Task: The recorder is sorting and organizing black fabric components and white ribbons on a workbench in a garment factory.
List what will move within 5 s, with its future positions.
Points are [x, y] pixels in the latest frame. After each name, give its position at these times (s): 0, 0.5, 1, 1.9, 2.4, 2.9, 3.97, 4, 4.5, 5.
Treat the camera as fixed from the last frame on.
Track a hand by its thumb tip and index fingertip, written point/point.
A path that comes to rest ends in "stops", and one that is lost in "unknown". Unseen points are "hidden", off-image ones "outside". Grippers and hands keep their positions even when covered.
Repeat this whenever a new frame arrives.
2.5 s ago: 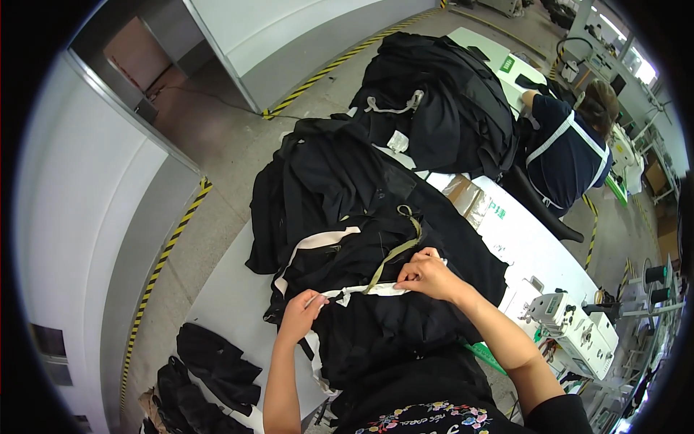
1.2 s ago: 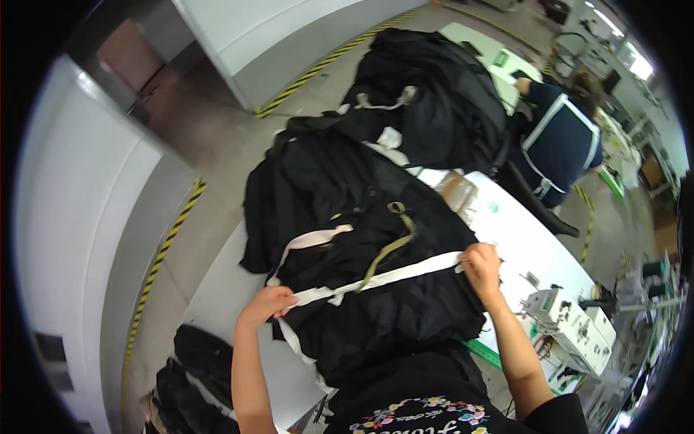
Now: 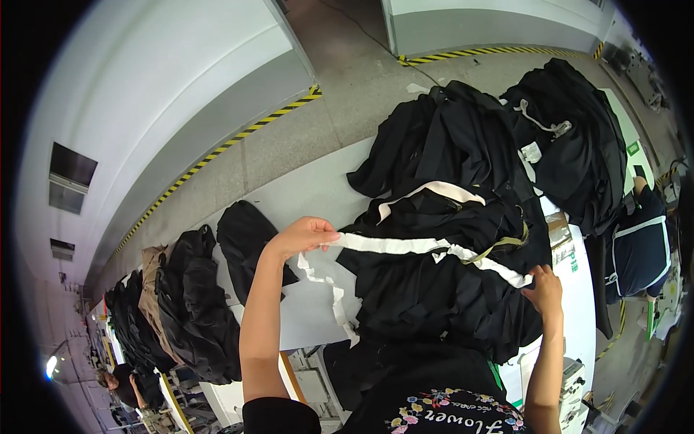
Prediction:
long white ribbon: [363, 243] [371, 262] [366, 255] [329, 266] [315, 269] [315, 270] [316, 265] [325, 266] [342, 268] [342, 268]
short white ribbon: [493, 267] [513, 275] [513, 275] [513, 275] [513, 275] [513, 275] [513, 275] [513, 275] [513, 261] [540, 254]
left hand: [338, 236]/[335, 242] [371, 261]/[369, 262] [322, 275]/[327, 275] [273, 275]/[278, 284] [252, 285]/[259, 289] [233, 289]/[241, 291] [204, 280]/[201, 286] [214, 274]/[210, 275] [439, 263]/[442, 223] [438, 260]/[442, 229]
right hand: [527, 286]/[532, 273] [378, 263]/[379, 255] [423, 243]/[427, 246] [439, 238]/[444, 241] [442, 235]/[447, 240] [442, 236]/[447, 240] [386, 309]/[377, 292] [396, 310]/[388, 294] [481, 267]/[489, 260] [462, 260]/[474, 218]

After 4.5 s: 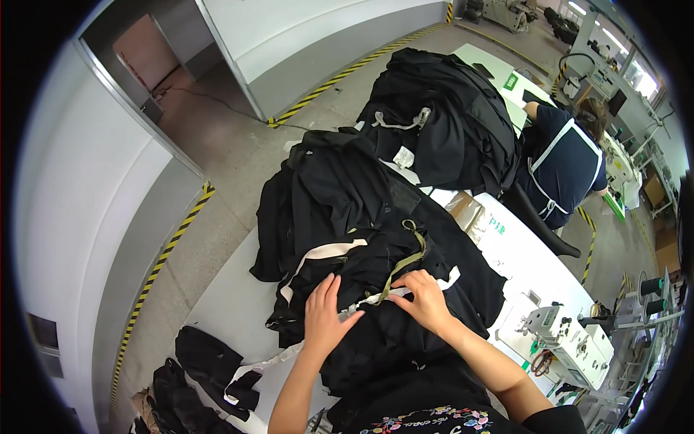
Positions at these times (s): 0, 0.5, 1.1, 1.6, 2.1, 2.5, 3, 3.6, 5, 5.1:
bundle of black fabric strips: [358, 273] [339, 270] [336, 279] [331, 290] [340, 297] [350, 299] [353, 315] [350, 327] [267, 322] [267, 292]
short white ribbon: [403, 291] [424, 273] [424, 273] [424, 273] [424, 273] [424, 273] [424, 273] [424, 273] [493, 331] [525, 305]
olive green ribbon: [410, 258] [410, 258] [410, 258] [410, 258] [410, 258] [410, 258] [410, 258] [410, 258] [387, 290] [385, 293]
left hand: [357, 312]/[337, 280] [358, 307]/[344, 281] [356, 323]/[360, 304] [385, 350]/[378, 340] [367, 329]/[376, 315] [366, 335]/[368, 311] [357, 334]/[361, 331] [350, 347]/[356, 338] [199, 292]/[212, 255] [190, 286]/[201, 244]
right hand: [395, 297]/[399, 287] [376, 299]/[363, 261] [395, 312]/[371, 287] [389, 307]/[371, 302] [395, 335]/[376, 322] [401, 340]/[383, 329] [391, 356]/[378, 337] [400, 350]/[387, 341] [492, 285]/[473, 241] [533, 242]/[514, 183]

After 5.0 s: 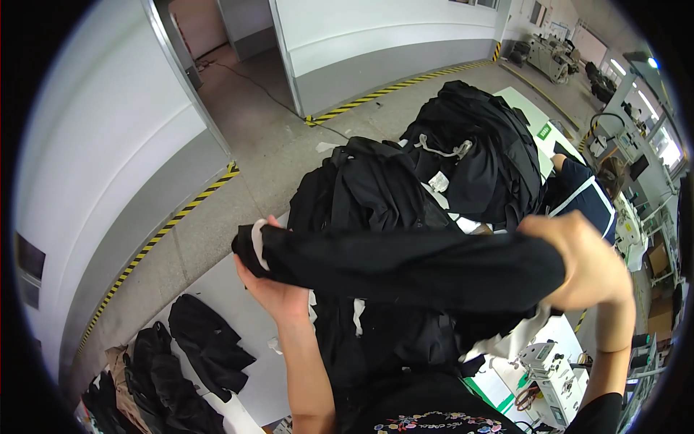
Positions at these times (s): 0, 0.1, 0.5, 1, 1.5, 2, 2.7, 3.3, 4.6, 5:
long white ribbon: [275, 345] [275, 345] [295, 294] [253, 310] [257, 332] [198, 370] [239, 372] stops
bundle of black fabric strips: [407, 269] [417, 238] [439, 192] [420, 209] [379, 199] [272, 165] [351, 286] [308, 321] [312, 314] [331, 312]
short white ribbon: [510, 340] [540, 321] [608, 269] [615, 232] [574, 203] [523, 192] [423, 285] [459, 400] [425, 323] [405, 331]
olive green ribbon: [420, 292] [418, 296] [519, 252] [510, 225] [500, 201] [466, 163] [472, 213] [560, 270] [449, 277] [398, 304]
left hand: [232, 259]/[255, 226] [228, 250]/[252, 211] [198, 235]/[226, 190] [146, 269]/[169, 225] [173, 299]/[185, 273] [61, 333]/[65, 302] [320, 297]/[296, 271] [363, 269]/[334, 241] [244, 337]/[234, 327] [345, 317]/[331, 294]
right hand: [527, 288]/[519, 250] [561, 257]/[554, 212] [625, 188]/[619, 119] [628, 130]/[609, 70] [591, 89]/[568, 69] [538, 69]/[514, 63] [432, 223]/[434, 220] [512, 285]/[491, 257] [419, 294]/[414, 282] [403, 302]/[402, 293]

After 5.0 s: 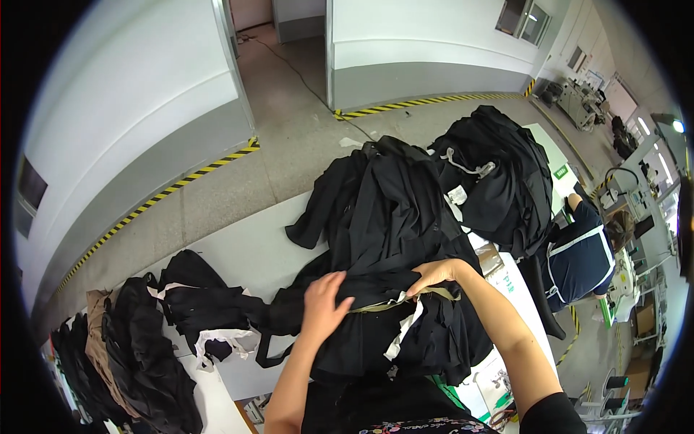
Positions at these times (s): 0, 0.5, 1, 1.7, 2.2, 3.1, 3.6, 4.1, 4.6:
bundle of black fabric strips: [336, 295] [340, 302] [342, 307] [348, 306] [357, 305] [351, 311] [339, 317] [322, 318] [323, 311]
short white ribbon: [407, 325] [405, 328] [419, 334] stops
olive green ribbon: [401, 301] [411, 305] [425, 298] [435, 303] [399, 317] stops
left hand: [349, 303]/[340, 276] [385, 296]/[380, 275] [376, 290]/[376, 272] [372, 287]/[372, 274] [383, 299]/[386, 294] [370, 313]/[359, 308] [354, 316]/[343, 309] [310, 329]/[308, 331] [243, 345]/[246, 348]
right hand: [408, 298]/[407, 291] [438, 305]/[430, 286] [441, 272]/[439, 265] [463, 283]/[459, 277] [418, 306]/[420, 298] [426, 297]/[427, 288] [432, 303]/[437, 290] [374, 302]/[370, 286] [365, 303]/[358, 283]

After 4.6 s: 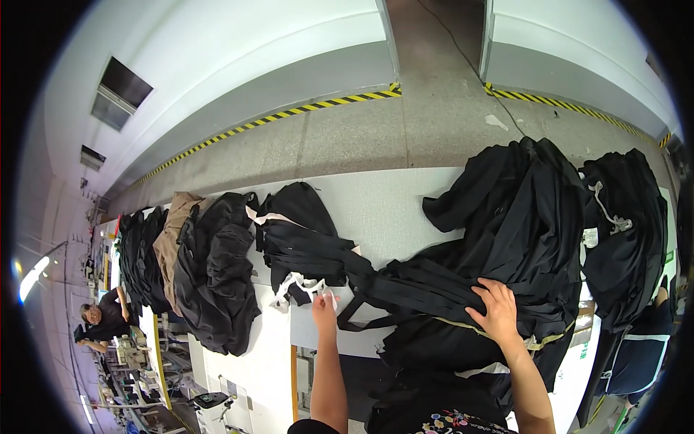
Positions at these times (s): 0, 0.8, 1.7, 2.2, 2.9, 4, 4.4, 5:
long white ribbon: [304, 285] [364, 341] [423, 333] [460, 264] [480, 266] stops
bundle of black fabric strips: [418, 288] [440, 299] [440, 299] [440, 299] [445, 309] [444, 301] [440, 304] [455, 306]
olive green ribbon: [475, 330] [475, 330] [475, 330] [475, 330] [475, 330] [475, 330] [475, 330] [516, 356]
left hand: [328, 295]/[329, 298] [355, 325]/[361, 316] [350, 297]/[362, 300] [359, 231]/[367, 235] [472, 320]/[480, 306] [476, 326]/[475, 316] [469, 333]/[472, 316] [483, 330]/[510, 301]
right hand: [471, 311]/[476, 290] [427, 372]/[434, 373] [543, 352]/[549, 354] [560, 289]/[565, 286] [521, 346]/[524, 340] [530, 350]/[535, 337] [506, 356]/[526, 340] [490, 353]/[493, 348]

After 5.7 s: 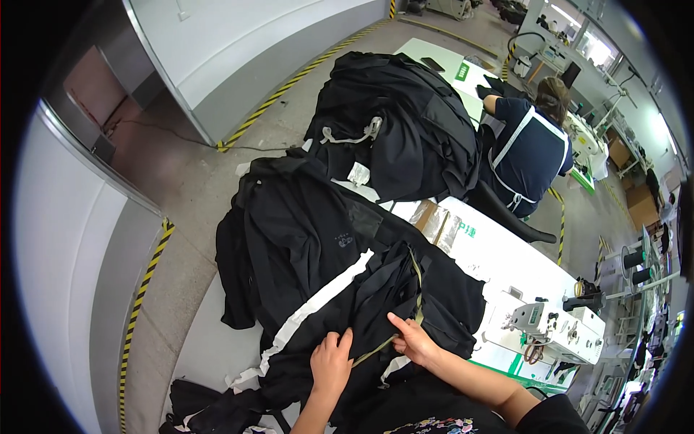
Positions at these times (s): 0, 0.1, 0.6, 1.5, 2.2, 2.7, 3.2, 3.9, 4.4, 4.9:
bundle of black fabric strips: [352, 325] [351, 326] [358, 326] [362, 314] [362, 321] [352, 326] [339, 346] [326, 362] [328, 366] [262, 402]
left hand: [351, 358]/[350, 330] [350, 357]/[352, 336] [389, 276]/[381, 260] [409, 319]/[409, 294] [373, 278]/[368, 272] [402, 324]/[398, 306] [396, 366]/[404, 358] [307, 362]/[323, 315] [272, 385]/[277, 346] [210, 416]/[202, 398]
right hand: [390, 317]/[398, 330] [386, 312]/[393, 323] [385, 322]/[388, 335] [423, 289]/[404, 292] [415, 292]/[406, 292] [383, 292]/[402, 285] [420, 274]/[410, 278] [402, 293]/[378, 301] [415, 301]/[388, 309] [329, 353]/[292, 365]

